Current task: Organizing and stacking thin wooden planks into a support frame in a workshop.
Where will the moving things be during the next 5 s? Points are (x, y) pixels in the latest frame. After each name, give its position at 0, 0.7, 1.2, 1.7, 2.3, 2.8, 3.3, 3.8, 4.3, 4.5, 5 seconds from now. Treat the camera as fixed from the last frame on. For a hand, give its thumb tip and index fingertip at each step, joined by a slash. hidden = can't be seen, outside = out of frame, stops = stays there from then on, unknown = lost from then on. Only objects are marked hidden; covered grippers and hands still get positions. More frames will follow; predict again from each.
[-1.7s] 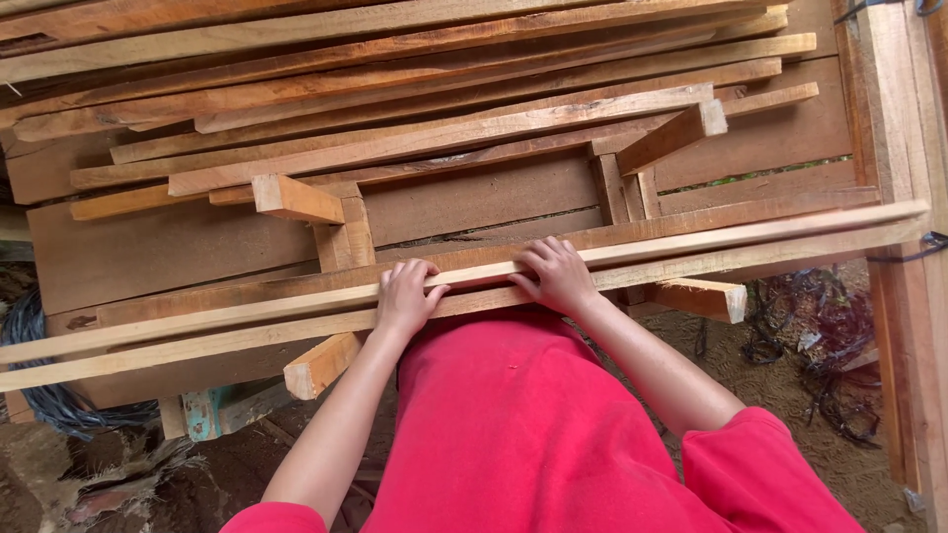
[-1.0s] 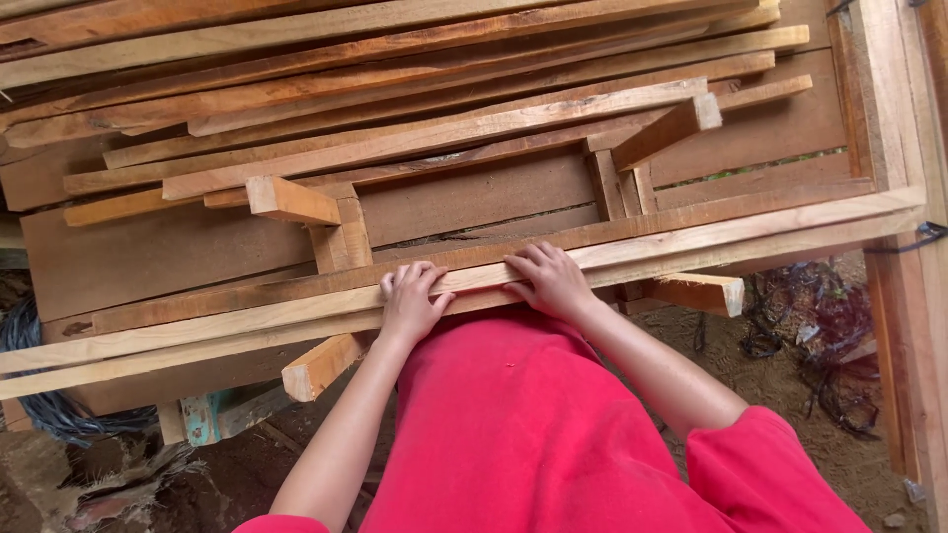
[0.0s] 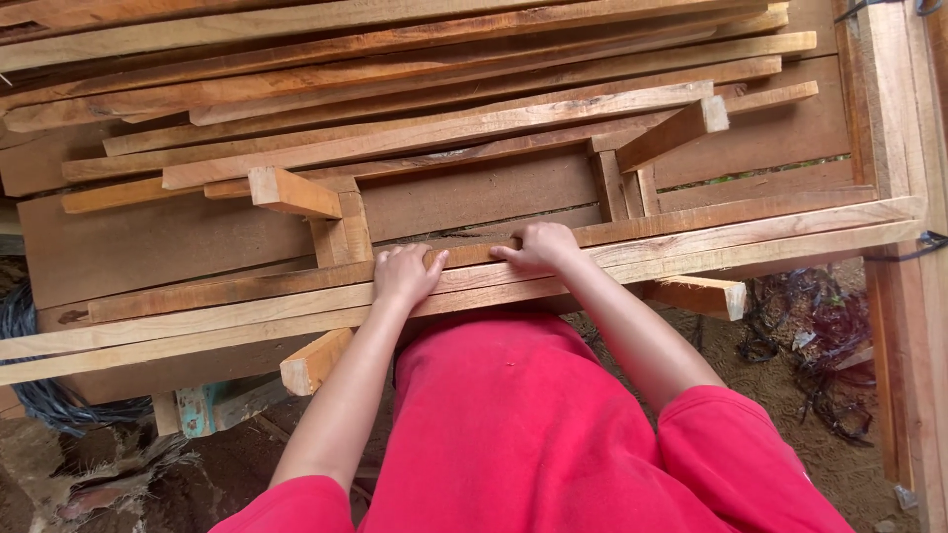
long yellowish wooden plank: (370, 12) (370, 12) outside outside (482, 39) (504, 186) (477, 191) (481, 186) (479, 195) (474, 205) (467, 232)
left hand: (440, 255)/(428, 251) (413, 152)/(402, 153) (339, 29)/outside (391, 25)/(367, 4) (429, 114)/(384, 106) (476, 209)/(439, 203) (444, 217)/(436, 202) (438, 207)/(420, 205) (432, 215)/(413, 210) (431, 221)/(413, 219) (435, 238)/(420, 237)
right hand: (495, 251)/(516, 245) (499, 150)/(507, 131) (449, 7)/outside (455, 22)/outside (515, 85)/(544, 37) (538, 195)/(552, 166) (497, 207)/(499, 186) (483, 197)/(497, 191) (479, 204)/(497, 197) (484, 205)/(496, 203) (485, 230)/(500, 227)

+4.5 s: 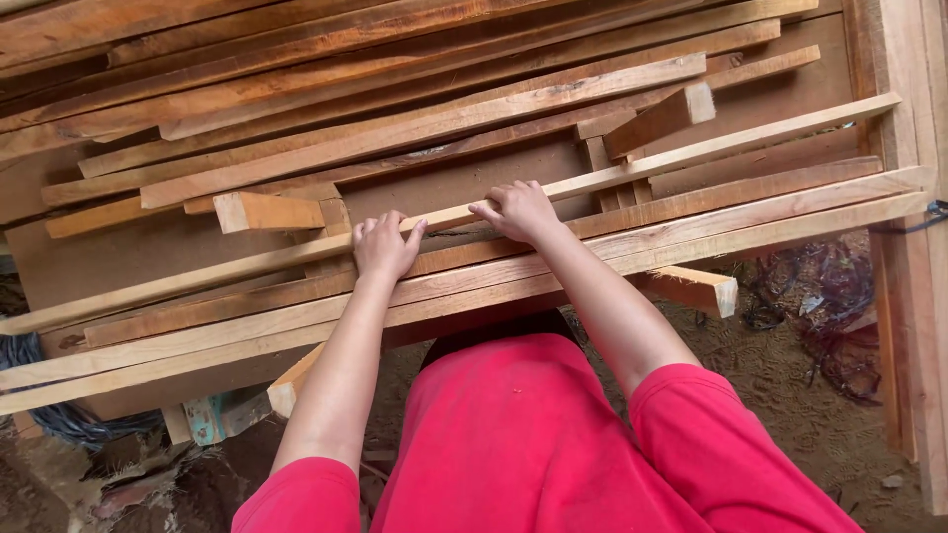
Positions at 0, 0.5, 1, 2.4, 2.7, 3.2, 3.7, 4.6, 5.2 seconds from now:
pale wooden plank with pinkish grain: (474, 277) (474, 277) (474, 277) (474, 277) (474, 277) (474, 277) (474, 277) (474, 277) (456, 283)
long yellowish wooden plank: (462, 215) (459, 239) (458, 252) (456, 257) stops
left hand: (422, 226)/(403, 224) (427, 244)/(413, 242) (433, 264)/(412, 253) (434, 269)/(418, 252) (440, 260)/(424, 258) (440, 274)/(426, 266) (437, 254)/(426, 263) (435, 258)/(428, 262) (461, 315)/(432, 249)
right hand: (474, 208)/(488, 203) (478, 234)/(494, 228) (481, 253)/(491, 234) (468, 264)/(478, 244) (468, 259)/(480, 245) (471, 267)/(482, 252) (467, 269)/(478, 244) (464, 266)/(467, 246) (464, 268)/(466, 248)

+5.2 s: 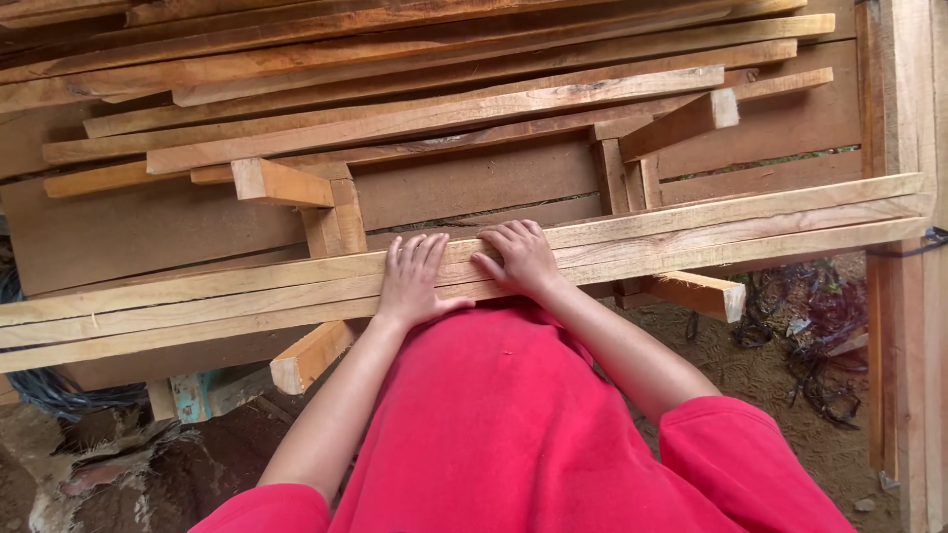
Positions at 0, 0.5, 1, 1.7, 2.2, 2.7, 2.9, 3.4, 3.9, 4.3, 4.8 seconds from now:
pale wooden plank with pinkish grain: (467, 271) (464, 270) (466, 267) (460, 264) (453, 254) (448, 229) (450, 230) (451, 226) (455, 223) (470, 214) (514, 197)
long yellowish wooden plank: (467, 250) (464, 249) (466, 246) (457, 243) (449, 235) (444, 209) (446, 210) (447, 206) (452, 203) (469, 193) (513, 176)
long pale wooden plank: (470, 292) (467, 289) (468, 288) (463, 284) (457, 274) (451, 249) (453, 251) (455, 248) (459, 245) (471, 236) (515, 219)
left hand: (470, 302)/(447, 235) (456, 304)/(445, 235) (455, 303)/(443, 233) (449, 295)/(458, 312) (420, 254)/(439, 265) (407, 221)/(417, 250) (444, 275)/(442, 263) (431, 268)/(406, 207) (426, 270)/(413, 208) (430, 265)/(409, 195) (665, 198)/(664, 191)
right hand: (477, 256)/(480, 236) (495, 304)/(478, 228) (494, 299)/(478, 228) (492, 297)/(474, 224) (495, 281)/(472, 219) (486, 262)/(465, 190) (500, 264)/(498, 203) (504, 261)/(494, 184) (506, 258)/(505, 195) (506, 254)/(503, 184) (701, 199)/(702, 172)

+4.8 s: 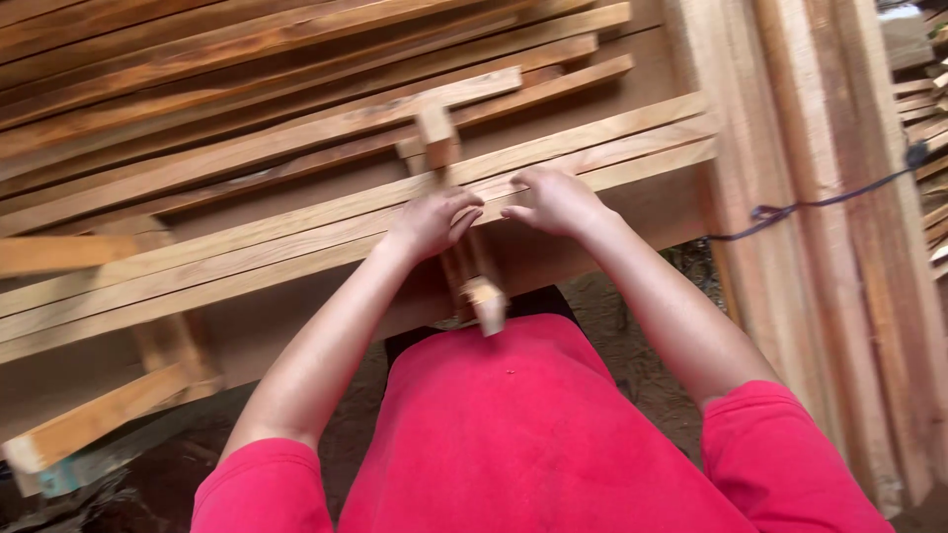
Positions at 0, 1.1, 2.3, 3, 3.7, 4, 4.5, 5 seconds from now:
pale wooden plank with pinkish grain: (311, 240) (342, 229) (346, 223) (335, 230) (329, 228) (333, 225) stops
long yellowish wooden plank: (305, 219) (335, 206) (339, 199) (354, 194) (334, 199) (341, 194) (351, 186) (334, 197)
long pale wooden plank: (317, 261) (348, 252) (351, 247) (341, 254) (335, 251) (338, 248) (354, 236) (339, 246)
left hand: (476, 216)/(478, 208) (557, 211)/(533, 131) (559, 210)/(537, 132) (550, 212)/(538, 132) (547, 210)/(537, 135) (544, 209)/(535, 136) (538, 211)/(533, 138) (550, 208)/(541, 133)
right hand: (511, 212)/(514, 184) (654, 130)/(659, 125) (634, 164)/(635, 148) (678, 101)/(691, 96) (647, 137)/(644, 122) (647, 135)/(642, 122) (645, 122)/(645, 98) (647, 124)/(621, 132)

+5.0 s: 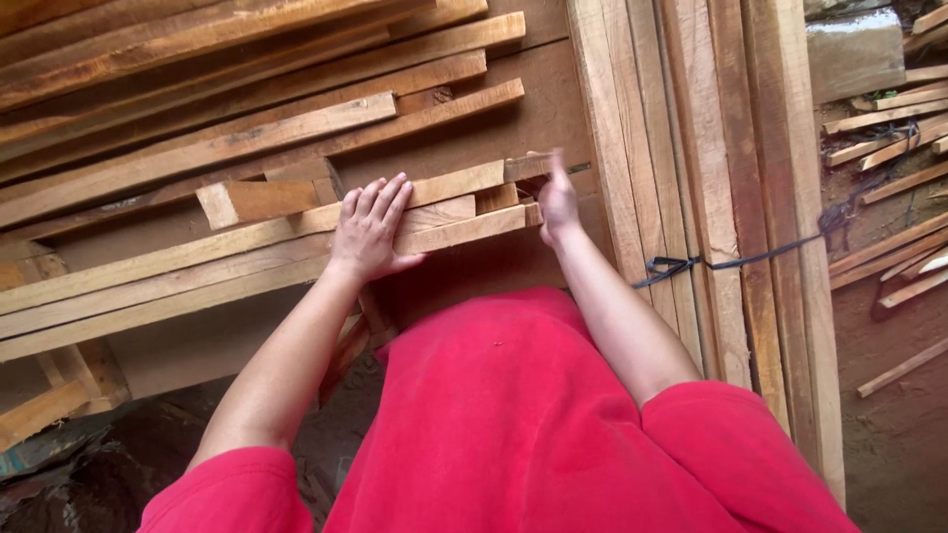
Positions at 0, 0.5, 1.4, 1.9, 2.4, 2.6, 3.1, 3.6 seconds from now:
dark brown wooden plank: (527, 167) (527, 167) (527, 167) (514, 173) (496, 183) (492, 180) (480, 174) hidden
right hand: (565, 155)/(547, 155) (534, 191)/(527, 187) (501, 193)/(504, 192) (561, 147)/(528, 151) (510, 169)/(507, 174) (504, 167)/(511, 174) (473, 176)/(495, 190) (477, 177)/(487, 175)

